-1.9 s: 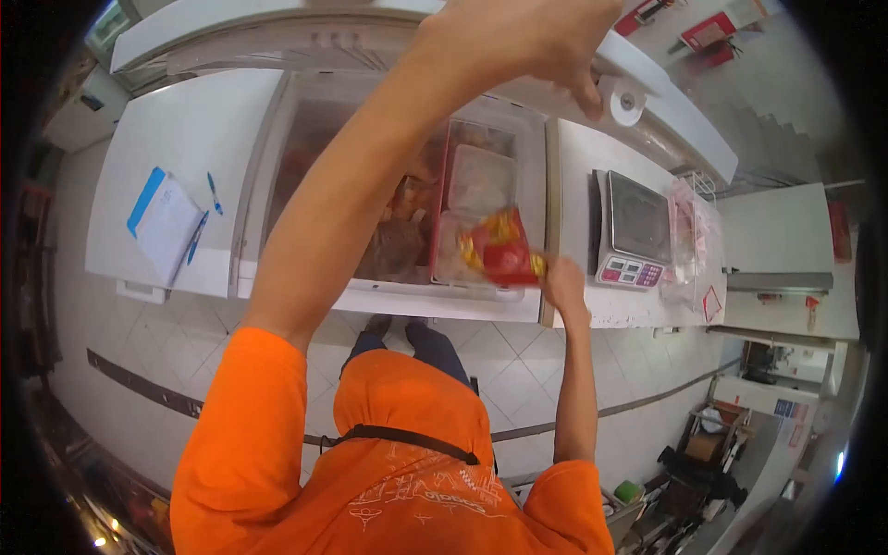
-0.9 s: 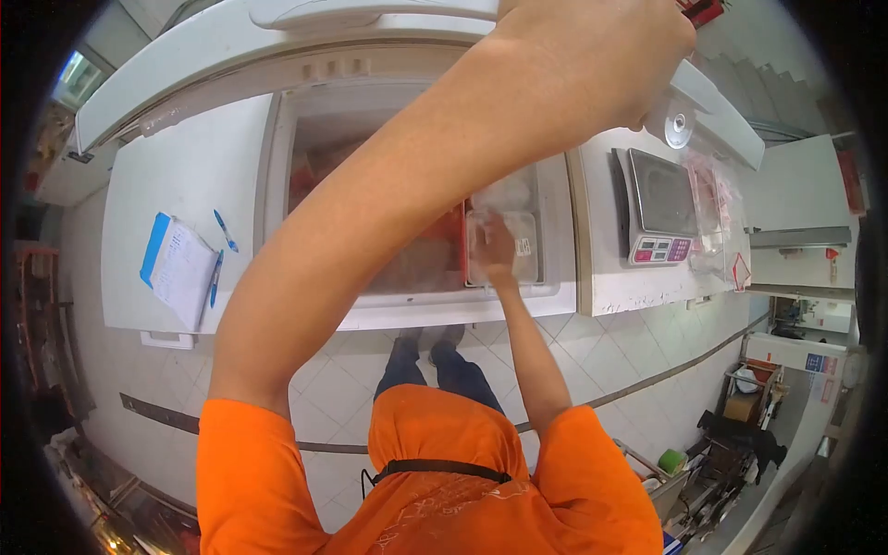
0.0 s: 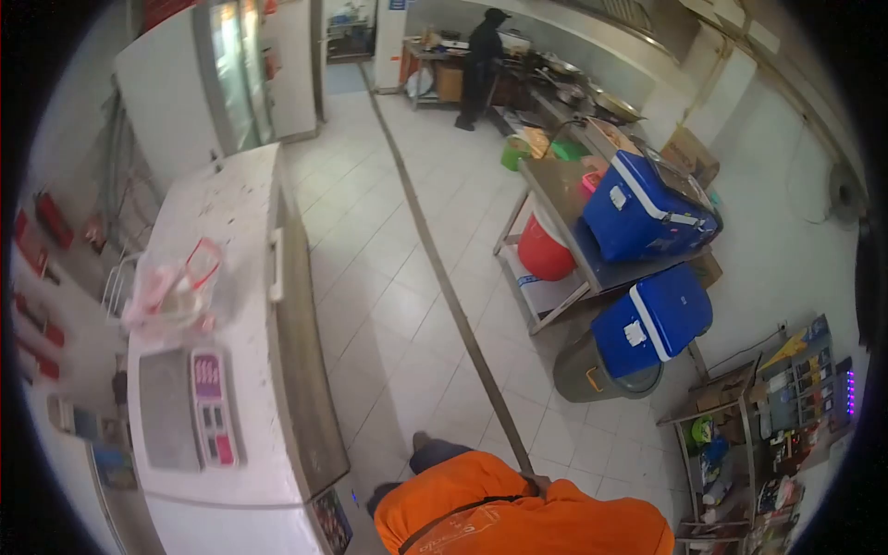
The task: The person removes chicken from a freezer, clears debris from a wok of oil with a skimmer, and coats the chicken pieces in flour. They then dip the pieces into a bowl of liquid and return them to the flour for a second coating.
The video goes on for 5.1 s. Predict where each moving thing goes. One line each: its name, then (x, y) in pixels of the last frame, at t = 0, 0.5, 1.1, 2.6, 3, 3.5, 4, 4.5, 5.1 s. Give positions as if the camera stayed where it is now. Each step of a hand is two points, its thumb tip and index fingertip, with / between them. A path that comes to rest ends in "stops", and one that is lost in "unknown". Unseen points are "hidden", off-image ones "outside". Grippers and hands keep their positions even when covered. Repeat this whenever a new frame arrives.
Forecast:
small wire mesh skimmer: hidden hidden (570, 88) (570, 88) (575, 66) (572, 72) (557, 58) (571, 57) (557, 61)
left hand: (372, 546)/(371, 550) (355, 356)/(348, 358) (437, 155)/(432, 157) (534, 66)/(541, 74) (523, 61)/(529, 66) (493, 83)/(489, 85) (471, 93)/(469, 95) (490, 79)/(488, 82) (475, 88)/(472, 90)
right hand: (514, 487)/(518, 488) (490, 292)/(489, 294) (482, 268)/(482, 274) (565, 84)/(560, 88) (564, 68)/(564, 71) (567, 70)/(566, 71) (557, 58)/(556, 58) (564, 58)/(566, 58) (556, 59)/(555, 60)

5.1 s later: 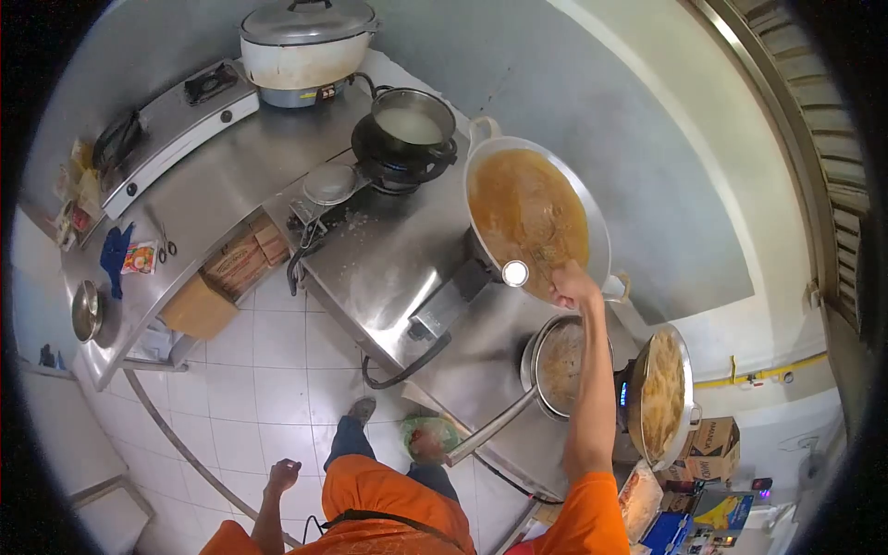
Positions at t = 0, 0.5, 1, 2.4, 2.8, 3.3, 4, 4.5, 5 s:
small wire mesh skimmer: (536, 225) (504, 187) (627, 276) (590, 393) stops
left hand: (300, 462)/(295, 463) (304, 440)/(298, 440) (322, 448)/(315, 447) (637, 539)/(635, 536) (664, 507)/(662, 505) (643, 485)/(641, 482) (655, 489)/(654, 490) (651, 494)/(647, 484) (654, 502)/(656, 492)
right hand: (552, 271)/(550, 280) (539, 250)/(525, 242) (610, 389)/(617, 373) outside outside (647, 496)/(645, 496) (654, 511)/(652, 511) (650, 516)/(648, 515) (596, 550)/(593, 544)

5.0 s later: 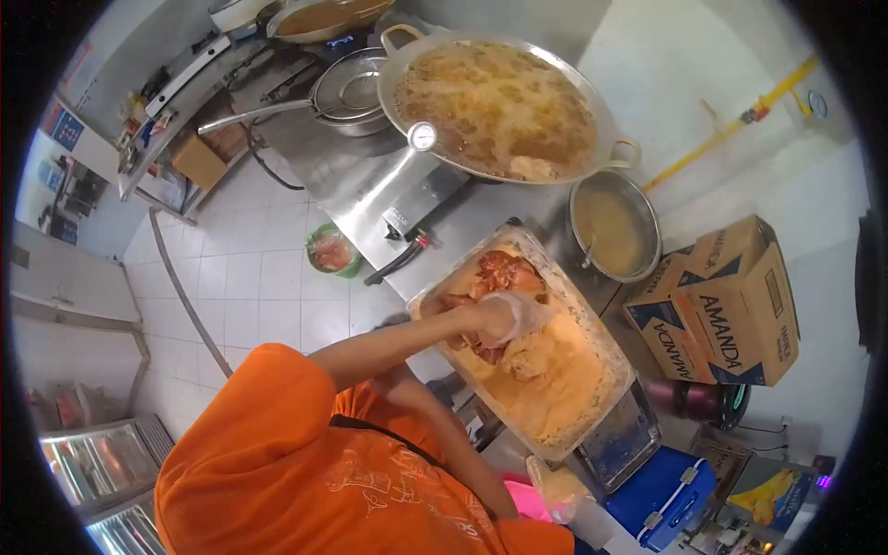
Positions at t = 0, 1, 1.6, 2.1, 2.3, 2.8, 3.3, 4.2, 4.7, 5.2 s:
left hand: (537, 319)/(549, 302) (511, 308)/(531, 287) (511, 301)/(530, 279) (516, 253)/(540, 265) (535, 273)/(556, 288) (567, 300)/(580, 308) (566, 350)/(549, 340) (560, 388)/(550, 384) (543, 411)/(545, 399) (536, 424)/(551, 417)
right hand: (366, 363)/(365, 346) (391, 229)/(383, 231) (392, 230)/(384, 231) (397, 322)/(405, 322) (485, 309)/(492, 312) (548, 366)/(551, 366) (563, 406)/(565, 403) (573, 421)/(592, 413) (540, 416)/(531, 416) (560, 410)/(557, 394)

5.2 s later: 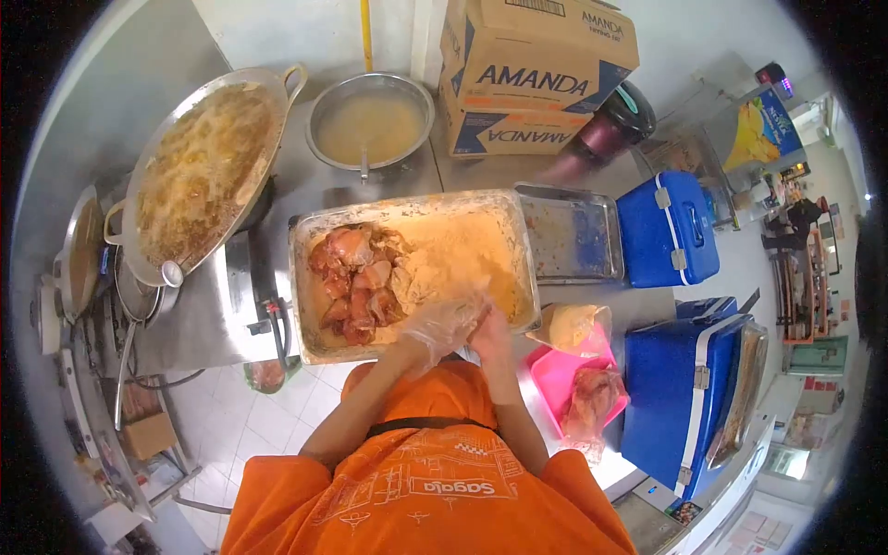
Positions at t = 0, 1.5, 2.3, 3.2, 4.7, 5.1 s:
clear plastic bag of flour: (570, 327) (570, 327) (570, 324) (599, 286) (391, 257) (429, 280)
left hand: (469, 326)/(475, 306) (408, 298)/(407, 297) (587, 362)/(596, 340) (630, 313)/(632, 300) (302, 260)/(312, 266) (342, 281)/(349, 287)
right hand: (481, 289)/(464, 282) (447, 236)/(449, 228) (591, 348)/(589, 348) (636, 316)/(639, 304) (427, 228)/(424, 223) (479, 251)/(468, 244)

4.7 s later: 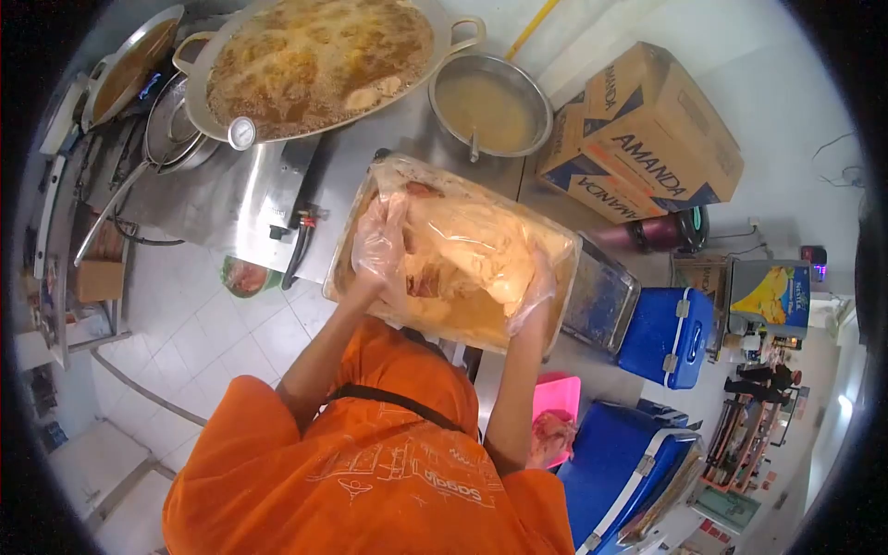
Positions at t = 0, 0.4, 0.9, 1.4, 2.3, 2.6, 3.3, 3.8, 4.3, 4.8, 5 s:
clear plastic bag of flour: (475, 243) (496, 280) (491, 302) (511, 283) (596, 353) (593, 377) (582, 371) stops
pile of raw chicken pieces: (420, 266) (420, 266) (420, 266) (420, 266) (420, 266) (420, 266) (420, 266) (421, 243) (409, 242) (426, 244) (440, 252)
left hand: (401, 200)/(404, 211) (437, 243)/(436, 252) (446, 276)/(436, 278) (568, 281)/(558, 276) (615, 393)/(626, 378) (485, 325)/(481, 312) (485, 290)/(489, 273) (472, 308)/(472, 291) (461, 301)/(468, 273) (485, 290)/(468, 267) (458, 273)/(427, 245)
right hand: (535, 241)/(526, 232) (559, 282)/(547, 269) (552, 312)/(542, 302) (534, 302)/(530, 296) (612, 388)/(620, 380) (605, 398)/(608, 393) (592, 389)/(603, 397) (471, 248)/(483, 238) (469, 276)/(472, 292) (488, 246)/(483, 252) (501, 240)/(498, 256)

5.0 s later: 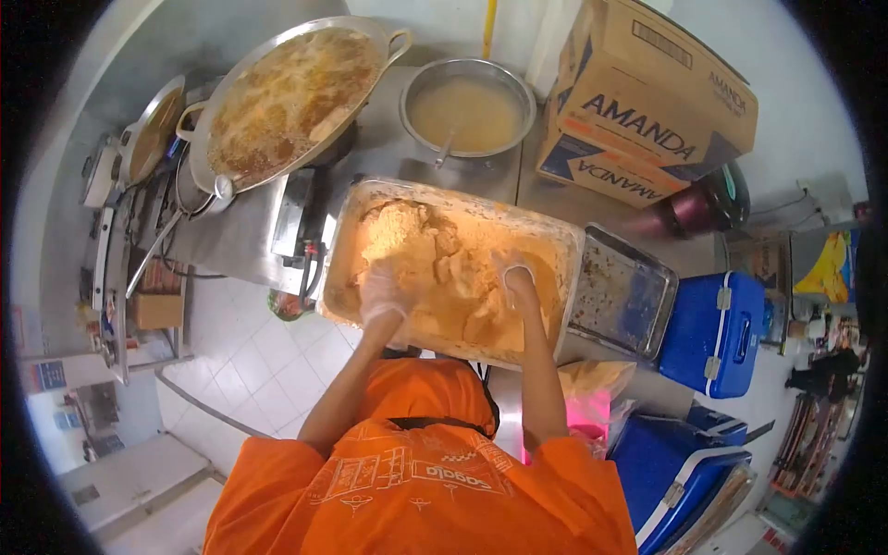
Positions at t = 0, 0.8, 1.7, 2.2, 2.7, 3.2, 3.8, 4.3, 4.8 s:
pile of raw chicken pieces: (423, 264) (420, 263) (440, 263) (430, 260) (421, 268) (424, 265) (426, 262) (447, 264) (473, 265)
left hand: (429, 283)/(401, 259) (413, 267)/(410, 263) unknown
right hand: (489, 245)/(496, 262) (455, 228)/(449, 237) (486, 253)/(504, 261) (456, 235)/(478, 239) (415, 246)/(436, 235) (410, 243)/(428, 232) (413, 246)/(427, 235) (494, 287)/(505, 278) (500, 292)/(502, 292)

